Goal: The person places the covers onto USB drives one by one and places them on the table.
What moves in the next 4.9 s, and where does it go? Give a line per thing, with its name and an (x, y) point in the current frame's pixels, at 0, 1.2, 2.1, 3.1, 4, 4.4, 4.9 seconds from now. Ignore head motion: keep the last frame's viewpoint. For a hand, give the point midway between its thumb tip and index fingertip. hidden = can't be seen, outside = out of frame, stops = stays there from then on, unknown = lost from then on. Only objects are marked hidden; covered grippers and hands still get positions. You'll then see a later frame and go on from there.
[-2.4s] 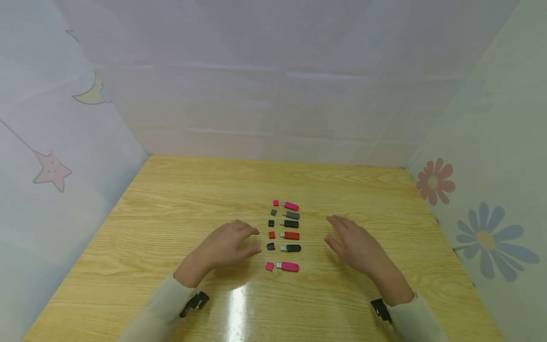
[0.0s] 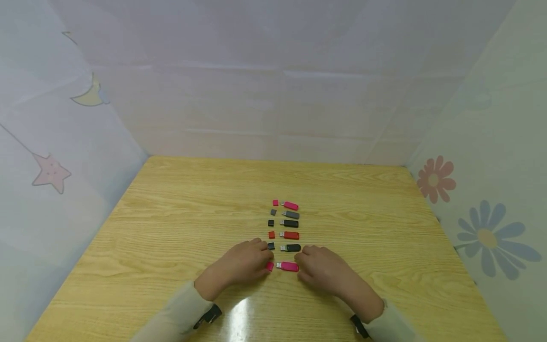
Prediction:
large pink USB drive: (288, 267) (287, 267) (293, 254) stops
pink USB cap: (270, 266) (270, 265) (269, 254) (273, 250) (276, 251) stops
left hand: (275, 270) (275, 267) (274, 257) (280, 256) (283, 256) stops
right hand: (305, 271) (297, 271) (303, 259) (301, 256) stops

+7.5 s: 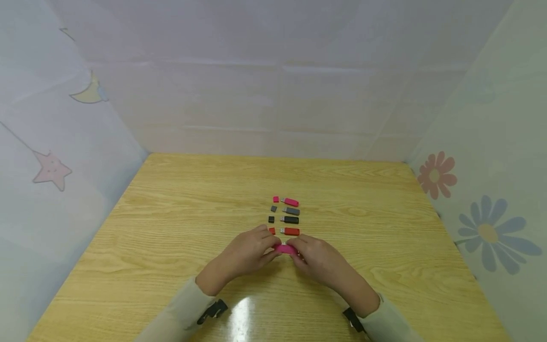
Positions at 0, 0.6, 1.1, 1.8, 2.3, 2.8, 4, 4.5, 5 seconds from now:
large pink USB drive: (289, 250) (290, 252) (290, 254) (289, 257) stops
pink USB cap: (279, 248) (280, 251) (279, 253) (279, 255) (279, 257) stops
left hand: (286, 252) (286, 254) (285, 256) (284, 257) (283, 258) (283, 260) stops
right hand: (294, 252) (295, 256) (294, 258) (294, 261) stops

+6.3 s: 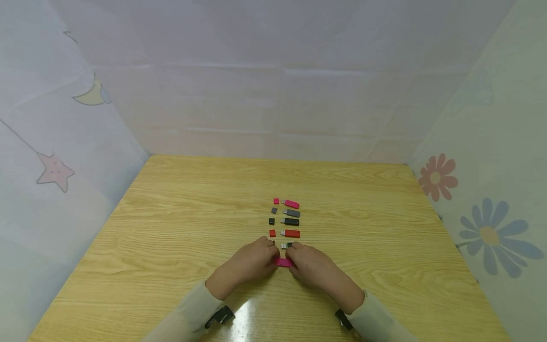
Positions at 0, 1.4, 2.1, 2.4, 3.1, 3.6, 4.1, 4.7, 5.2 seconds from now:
left hand: (280, 264) (276, 249) stops
right hand: (297, 267) (299, 252) (300, 251) (300, 251) (300, 251) (299, 250) (299, 249) (299, 247) (302, 246)

